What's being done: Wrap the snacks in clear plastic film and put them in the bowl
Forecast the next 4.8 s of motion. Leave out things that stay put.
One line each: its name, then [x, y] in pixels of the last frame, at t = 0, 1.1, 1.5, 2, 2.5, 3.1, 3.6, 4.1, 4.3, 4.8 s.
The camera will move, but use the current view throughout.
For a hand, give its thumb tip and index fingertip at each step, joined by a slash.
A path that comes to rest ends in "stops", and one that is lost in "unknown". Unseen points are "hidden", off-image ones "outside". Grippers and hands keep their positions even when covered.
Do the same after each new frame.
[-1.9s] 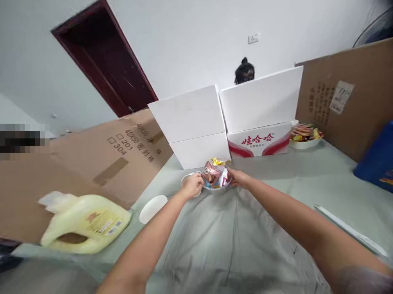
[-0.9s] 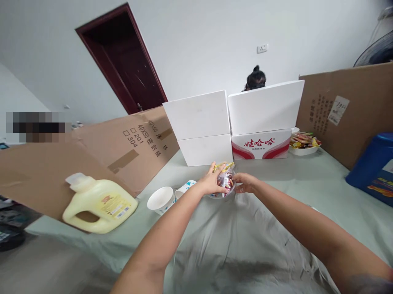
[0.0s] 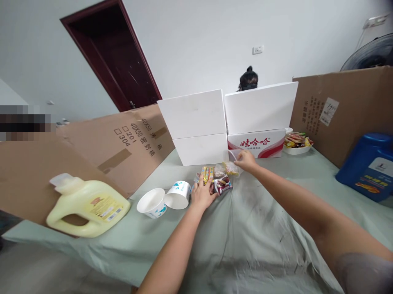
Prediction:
clear plastic bowl: [232, 162] [251, 170] [245, 165] stops
small white paper bowl with teal print: [178, 195] [183, 195] [241, 204] [295, 173] [266, 165] [273, 164] stops
white utility knife: [326, 220] [326, 220] [326, 220] [326, 220] [320, 216] [314, 213] [282, 205] [299, 203] stops
red and white snack packet: [223, 185] [225, 184] [225, 184] [225, 184] [225, 184] [227, 183] [254, 214] [260, 216] [261, 215] [264, 213]
clear plastic film sheet: hidden hidden hidden hidden hidden hidden [254, 215] [260, 218] [260, 217] [265, 214]
left hand: [218, 193]/[212, 178] [176, 195]/[181, 185] [219, 195]/[224, 189] [240, 200]/[240, 191] [228, 199]/[232, 198] [218, 189]/[226, 182] [241, 202]/[242, 208] [253, 217]/[257, 210] [252, 213]/[256, 215] [253, 213]/[255, 215]
right hand: [235, 163]/[238, 161] [259, 171]/[260, 171] [254, 218]/[251, 190] [302, 173]/[299, 173] [270, 165]/[272, 167] [316, 220]/[315, 213] [287, 214]/[280, 206] [282, 213]/[281, 200] [269, 224]/[263, 212] [281, 214]/[282, 215]

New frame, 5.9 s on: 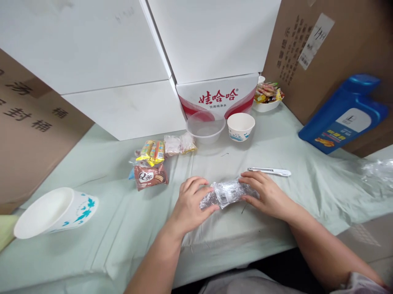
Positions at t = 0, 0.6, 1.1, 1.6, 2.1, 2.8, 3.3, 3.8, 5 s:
red and white snack packet: [228, 193] [225, 192] [225, 201] [225, 190] [228, 214] [210, 126] [211, 129] stops
clear plastic film sheet: [226, 194] [224, 191] [228, 201] [229, 186] [217, 209] [225, 205] [227, 208] [228, 202] [225, 201]
left hand: [216, 202]/[215, 192] [209, 194]/[211, 196] [197, 208]/[199, 207] [208, 195]/[214, 191] [210, 217]/[209, 212] [210, 217]/[212, 212] [214, 227]/[216, 219] [197, 234]/[202, 239] [196, 200]/[201, 195]
right hand: [243, 197]/[238, 181] [238, 199]/[235, 187] [233, 168]/[230, 168] [228, 166]/[224, 167] [227, 221]/[221, 195] [214, 141]/[214, 138] [238, 176]/[236, 172] [275, 234]/[264, 227] [254, 191]/[254, 182]

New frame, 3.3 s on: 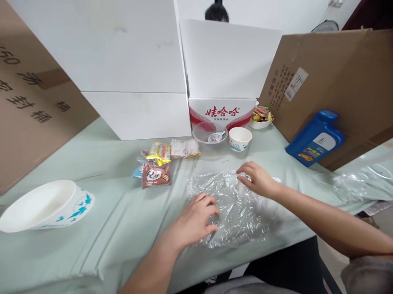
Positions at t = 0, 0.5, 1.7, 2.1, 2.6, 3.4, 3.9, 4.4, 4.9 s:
clear plastic film sheet: [228, 207] [229, 203] [225, 202] [228, 201] [226, 202] [219, 203] [221, 203] [241, 214] [235, 204]
left hand: [216, 226]/[218, 218] [201, 232]/[206, 236] [200, 199]/[205, 195] [203, 217]/[204, 196] [191, 213]/[196, 218] [185, 189]/[184, 185] [191, 196]/[194, 186] [225, 236]/[239, 228] [224, 235]/[234, 224]
right hand: [239, 179]/[236, 176] [270, 231]/[261, 225] [251, 195]/[251, 187] [254, 206]/[252, 196] [264, 226]/[260, 227] [251, 201]/[249, 193] [255, 230]/[247, 212] [266, 236]/[260, 236] [227, 185]/[227, 181]

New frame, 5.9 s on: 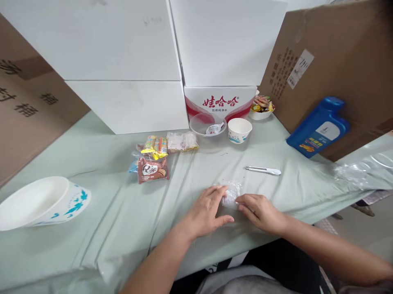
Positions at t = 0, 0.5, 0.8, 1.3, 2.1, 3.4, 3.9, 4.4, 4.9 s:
white utility knife: [263, 170] [263, 170] [263, 170] [263, 170] [263, 170] [222, 168] [264, 172] stops
golden yellow snack packet: [190, 141] [190, 141] [190, 141] [190, 141] [187, 141] [221, 166] [221, 166] [219, 186] [224, 190]
clear plastic film sheet: hidden hidden hidden hidden [187, 141] [221, 165] [221, 165] [219, 185] [227, 189]
left hand: [232, 217]/[231, 190] [223, 209]/[229, 190] [223, 209]/[227, 200] [212, 195]/[216, 186] [217, 198]/[217, 193] [211, 192]/[215, 176] [212, 193]/[217, 179] [213, 192]/[216, 181] [216, 194]/[220, 184]
right hand: [240, 206]/[234, 205] [229, 185]/[229, 183] [232, 180]/[231, 178] [235, 173]/[223, 172] [193, 148]/[190, 140] [235, 167]/[227, 163] [241, 172]/[240, 155] [225, 188]/[228, 188] [230, 194]/[230, 182]

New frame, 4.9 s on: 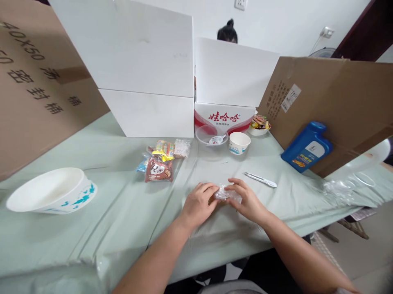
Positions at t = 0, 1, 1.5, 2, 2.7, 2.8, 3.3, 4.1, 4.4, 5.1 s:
golden yellow snack packet: [223, 194] [227, 185] [219, 190] [220, 189] [234, 198] [234, 198] [239, 191] [231, 131] [207, 136] [207, 136]
clear plastic film sheet: [226, 194] [230, 185] [215, 189] [217, 187] [226, 206] [229, 211] [230, 215] [232, 209] [232, 207] [229, 199]
left hand: [215, 198]/[220, 189] [196, 189]/[205, 178] [190, 179]/[192, 180] [206, 190]/[209, 193] [209, 226]/[211, 192] [209, 228]/[211, 187] [213, 224]/[215, 189] [214, 223]/[212, 191] [213, 202]/[212, 190] [218, 242]/[221, 224]
right hand: [229, 198]/[230, 187] [261, 185]/[261, 179] [227, 192]/[219, 189] [223, 192]/[222, 179] [254, 206]/[255, 190] [257, 200]/[262, 183] [245, 198]/[242, 182] [230, 135]/[229, 123] [210, 152]/[207, 146] [264, 227]/[259, 209]

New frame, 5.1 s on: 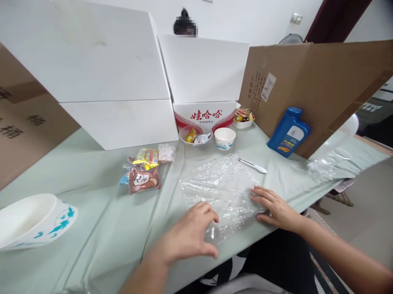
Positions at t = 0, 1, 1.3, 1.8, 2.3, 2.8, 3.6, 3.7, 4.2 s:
clear plastic film sheet: [221, 194] [217, 193] [218, 194] [218, 196] [214, 194] [217, 191] [212, 183] [212, 184] [217, 194]
left hand: [213, 239]/[215, 221] [184, 190]/[185, 194] [188, 199]/[186, 204] [183, 191]/[183, 193] [176, 189]/[174, 186] [208, 212]/[211, 200] [185, 205]/[190, 204] [180, 203]/[186, 205] [181, 192]/[183, 193]
right hand: [257, 215]/[250, 199] [244, 177]/[241, 177] [248, 175]/[243, 175] [246, 179]/[244, 181] [244, 178]/[245, 181] [246, 175]/[247, 174] [241, 198]/[234, 189] [248, 195]/[242, 192] [255, 189]/[253, 191]

